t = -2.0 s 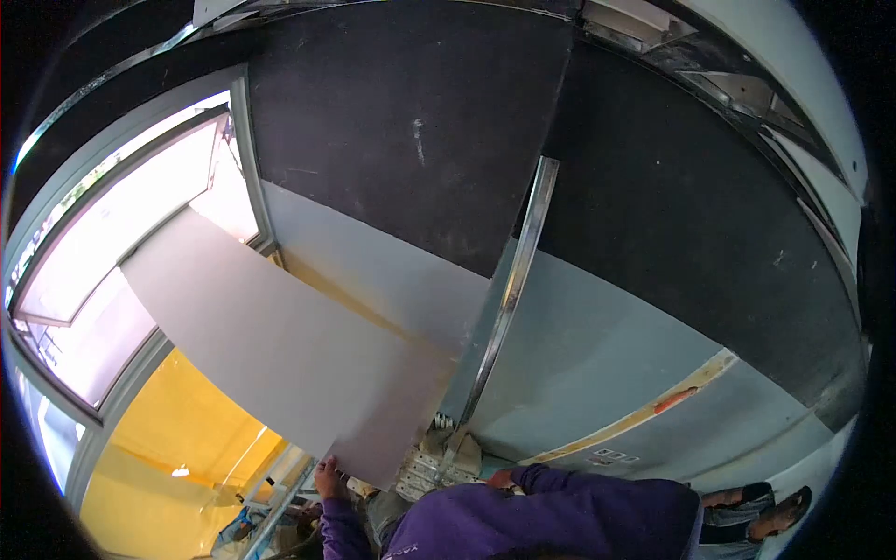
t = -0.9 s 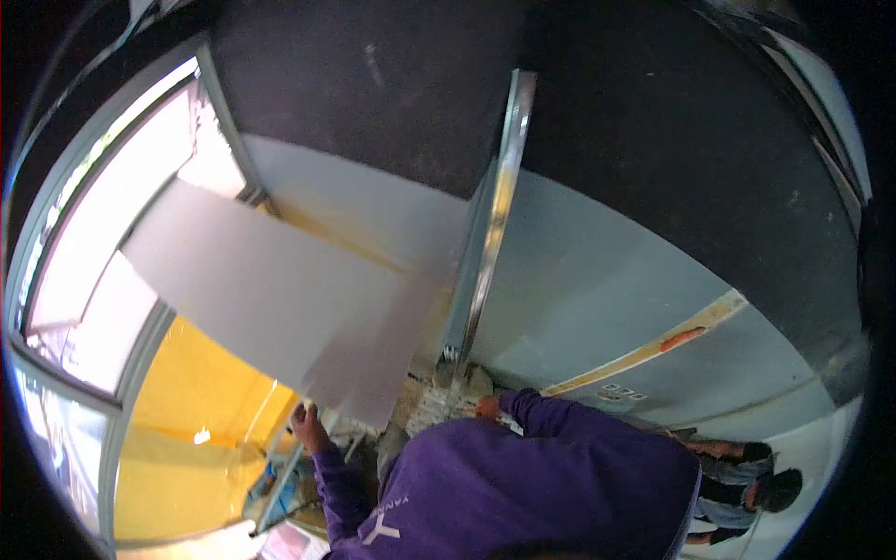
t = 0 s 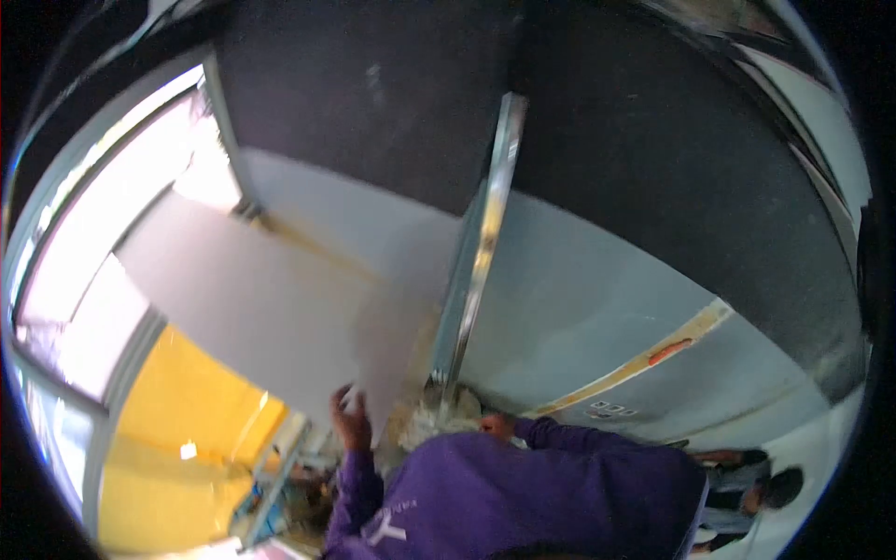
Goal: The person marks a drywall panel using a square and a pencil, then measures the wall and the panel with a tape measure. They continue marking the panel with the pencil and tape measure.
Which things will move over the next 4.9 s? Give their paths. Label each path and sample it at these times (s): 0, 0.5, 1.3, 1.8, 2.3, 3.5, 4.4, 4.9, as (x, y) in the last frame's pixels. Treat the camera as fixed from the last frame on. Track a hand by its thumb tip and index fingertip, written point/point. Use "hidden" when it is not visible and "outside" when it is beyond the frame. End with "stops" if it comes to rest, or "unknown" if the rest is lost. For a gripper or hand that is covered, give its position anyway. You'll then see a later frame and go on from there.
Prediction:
yellow tape measure: hidden hidden (591, 328) (675, 388) (648, 530) (695, 456) (664, 392) (656, 386)
orange pencil: hidden hidden (594, 318) (670, 394) hidden (692, 451) (711, 400) (701, 392)
left hand: (359, 394)/(348, 387) (467, 400)/(461, 393) (588, 320)/(603, 321) (646, 320)/(648, 312) (547, 20)/(554, 19) (545, 0)/outside outside outside
right hand: (479, 436)/(481, 435) (499, 443)/(497, 444) (570, 338)/(600, 316) (658, 397)/(683, 372) (604, 531)/(608, 527) (682, 450)/(682, 440) (708, 392)/(697, 382) (697, 385)/(692, 373)

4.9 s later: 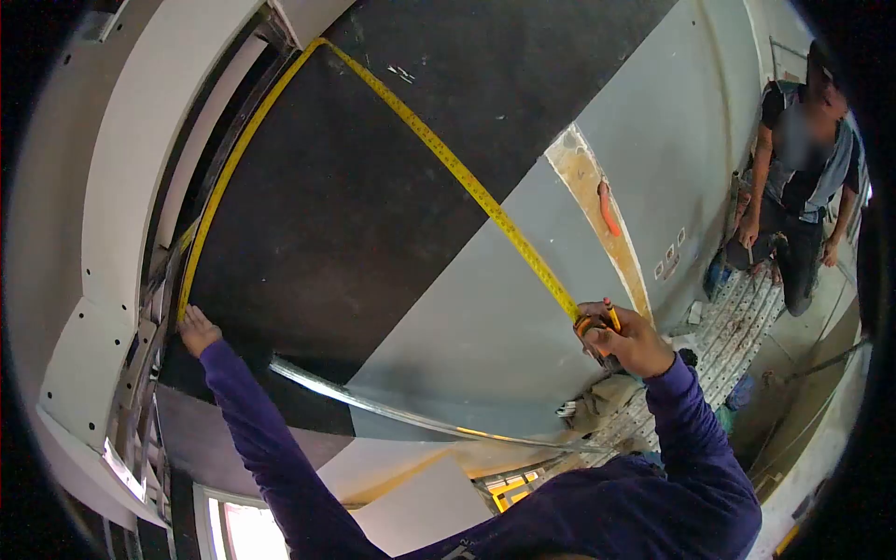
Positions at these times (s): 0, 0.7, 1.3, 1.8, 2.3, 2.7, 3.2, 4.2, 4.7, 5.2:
yellow tape measure: (594, 333) (569, 344) (564, 346) (568, 343) (571, 342) (576, 347) (572, 353) (564, 340) (562, 341) (572, 338)
orange pencil: (612, 315) (591, 327) (585, 327) (587, 327) (592, 328) (597, 333) (595, 339) (588, 321) (586, 321) (596, 317)
left hand: (197, 316)/(187, 307) (186, 321)/(181, 311) (183, 323)/(181, 312) (181, 322)/(181, 310) (182, 323)/(181, 309) (190, 319)/(184, 307) (187, 320)/(185, 308) (187, 319)/(181, 310) (181, 321)/(179, 311) (175, 335)/(176, 324)
right hand: (590, 332)/(580, 318) (571, 342)/(559, 331) (566, 342)/(554, 331) (568, 343)/(558, 330) (571, 346)/(562, 334) (577, 351)/(568, 340) (576, 355)/(567, 351) (569, 338)/(556, 327) (568, 340)/(553, 328) (573, 336)/(562, 320)

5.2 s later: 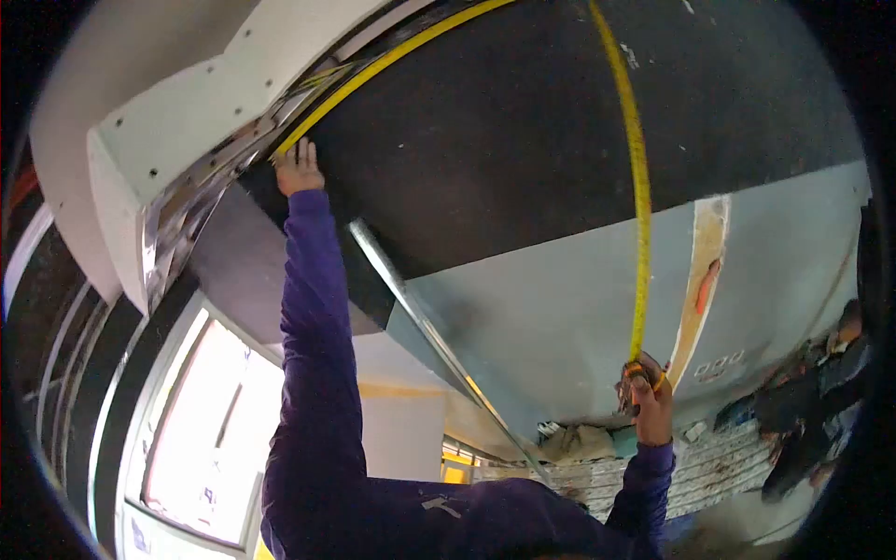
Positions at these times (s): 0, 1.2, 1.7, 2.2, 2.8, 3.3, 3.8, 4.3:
yellow tape measure: (638, 378) (638, 383) (634, 378) (631, 376) (628, 377) (626, 379) (625, 385) (620, 385)
orange pencil: (664, 375) (658, 392) (657, 384) (656, 380) (656, 379) (656, 380) (650, 386) (649, 386)
left hand: (276, 150)/(281, 141) (247, 167)/(257, 155) stops
right hand: (638, 377)/(635, 357) (636, 390)/(638, 366) (637, 384)/(636, 362) (635, 381)/(635, 362) (635, 381)/(635, 365) (634, 383)/(635, 366) (629, 390)/(629, 374) (629, 390)/(628, 373)

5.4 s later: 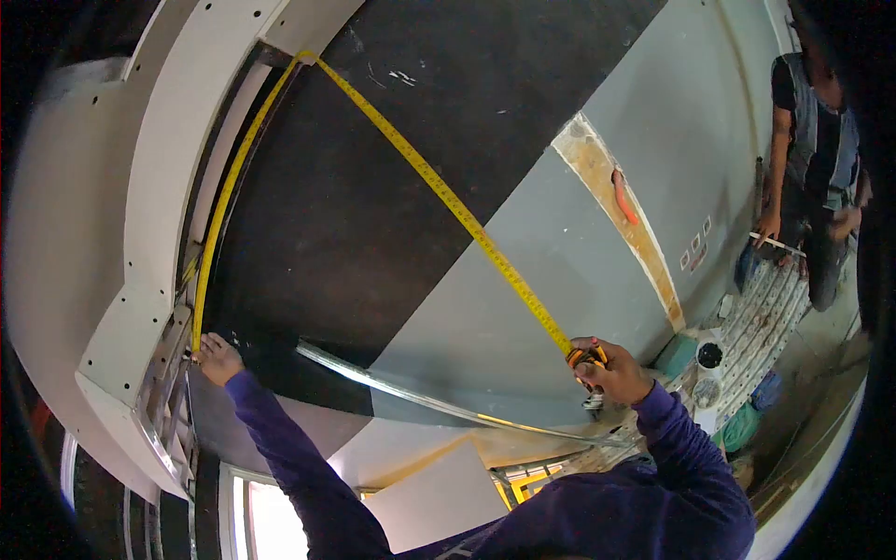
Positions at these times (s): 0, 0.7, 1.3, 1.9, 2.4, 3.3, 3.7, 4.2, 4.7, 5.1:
yellow tape measure: (585, 360) (558, 425) (449, 504) (472, 514) (394, 542) (355, 502) (359, 505) (328, 513) (339, 515) (340, 514)
orange pencil: (601, 353) (498, 459) (438, 503) (460, 505) (471, 451) (486, 425) (494, 419) (432, 454) (358, 492) (366, 489)
left hand: (193, 352)/(197, 339) (404, 425)/(404, 418) (442, 509)/(452, 486) (479, 520)/(482, 509) (403, 540)/(400, 540) (360, 499)/(361, 500) (357, 505)/(358, 505) (339, 514)/(338, 517) stops
right hand: (579, 368)/(571, 350) (566, 419)/(558, 393) (439, 511)/(433, 491) (469, 521)/(473, 510) (462, 451)/(468, 452) (480, 435)/(491, 434) (495, 431)/(491, 423) (430, 460)/(441, 456) (353, 493)/(359, 495) (360, 497)/(362, 496)

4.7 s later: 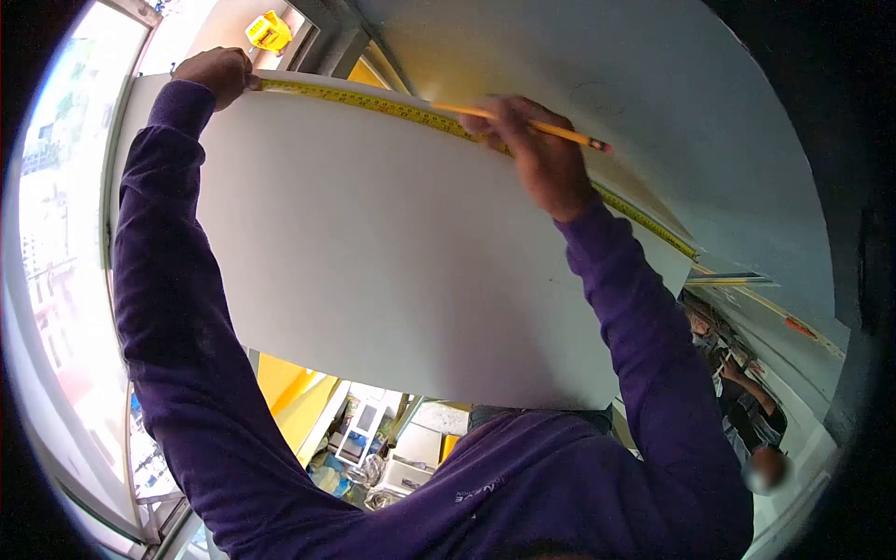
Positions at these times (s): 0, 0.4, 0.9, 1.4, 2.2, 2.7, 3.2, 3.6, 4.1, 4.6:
orange pencil: (525, 125) (505, 106) (509, 108) (509, 107) (504, 115) (485, 111) (527, 114) (549, 117) (544, 119) (528, 117)
left hand: (251, 80)/(237, 84) (255, 80)/(237, 83) (258, 78)/(242, 80) (260, 75)/(240, 79) (253, 74)/(236, 76) (236, 70)/(222, 72) (239, 69)/(226, 71) (247, 74)/(230, 76) stops
right hand: (506, 107)/(483, 113) (440, 101)/(441, 97) (439, 107)/(445, 100) (442, 105)/(444, 101) (442, 100)/(446, 100) (446, 109)/(452, 104) (465, 108)/(460, 99) (484, 104)/(481, 95) (478, 103)/(475, 97) (463, 109)/(461, 103)

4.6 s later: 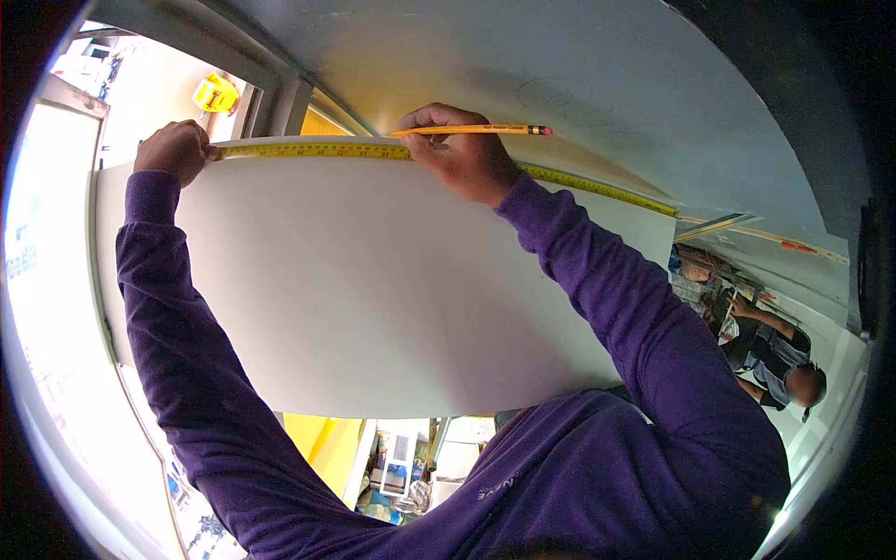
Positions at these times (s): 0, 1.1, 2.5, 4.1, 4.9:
yellow tape measure: (207, 151) (305, 146) (226, 138) (219, 142) (216, 138)
orange pencil: (472, 130) (626, 267) (676, 202) (667, 198) (662, 196)
left hand: (210, 153)/(198, 153) (227, 141)/(204, 135) (217, 136)/(207, 140) (211, 131)/(201, 133) (209, 126)/(196, 123)
right hand: (410, 139)/(408, 134) (611, 243)/(609, 229) (667, 209)/(668, 201) (663, 217)/(663, 213) (654, 212)/(653, 209)

